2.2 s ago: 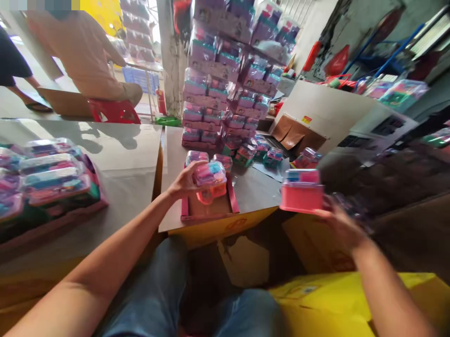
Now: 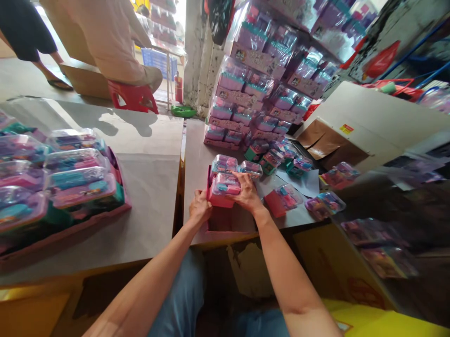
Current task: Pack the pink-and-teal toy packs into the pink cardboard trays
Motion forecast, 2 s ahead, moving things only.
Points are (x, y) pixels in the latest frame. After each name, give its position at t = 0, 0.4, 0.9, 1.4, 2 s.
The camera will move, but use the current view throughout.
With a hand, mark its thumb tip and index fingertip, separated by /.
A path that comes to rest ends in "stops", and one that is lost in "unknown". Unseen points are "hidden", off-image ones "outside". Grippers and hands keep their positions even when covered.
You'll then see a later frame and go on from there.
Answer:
left hand: (206, 203)/(208, 195) (206, 203)/(209, 195) (208, 201)/(208, 194) (238, 208)/(237, 190) (285, 218)/(269, 189)
right hand: (224, 194)/(232, 172) (224, 200)/(236, 177) (247, 195)/(262, 179) (294, 210)/(303, 204) (297, 211)/(282, 203)

